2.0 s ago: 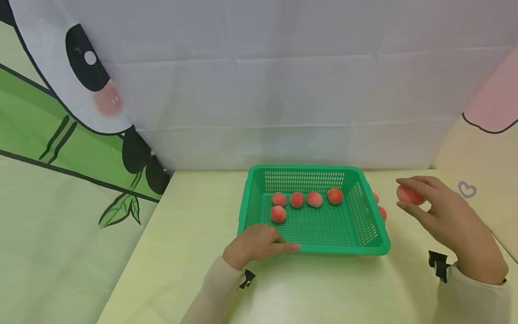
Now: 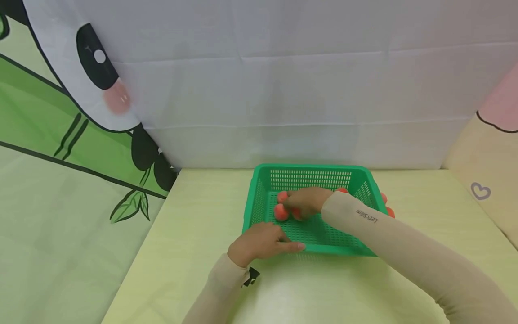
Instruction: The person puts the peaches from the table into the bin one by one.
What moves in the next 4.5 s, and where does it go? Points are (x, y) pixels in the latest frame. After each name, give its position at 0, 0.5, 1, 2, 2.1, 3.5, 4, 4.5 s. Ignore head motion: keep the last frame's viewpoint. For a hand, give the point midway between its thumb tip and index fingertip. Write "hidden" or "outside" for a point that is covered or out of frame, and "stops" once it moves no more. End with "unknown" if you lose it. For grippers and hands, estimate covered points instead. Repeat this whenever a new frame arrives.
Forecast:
small red peach: (390, 213) (390, 213) (390, 213) (389, 209) (388, 208) (331, 186) (315, 211) (318, 209)
right hand: (277, 205) (284, 209) (348, 154) (369, 209) (368, 208) (320, 191) (310, 214) (310, 209)

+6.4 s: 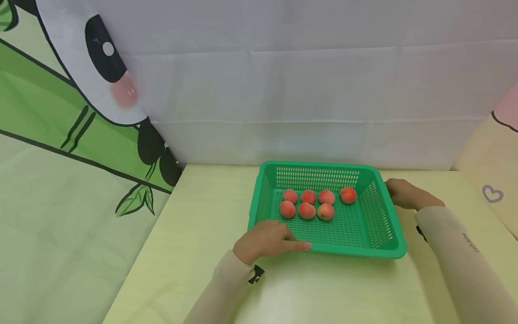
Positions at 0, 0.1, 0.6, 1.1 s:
small red peach: hidden (392, 186) (386, 150) hidden
right hand: (372, 195) (375, 189) (366, 157) unknown

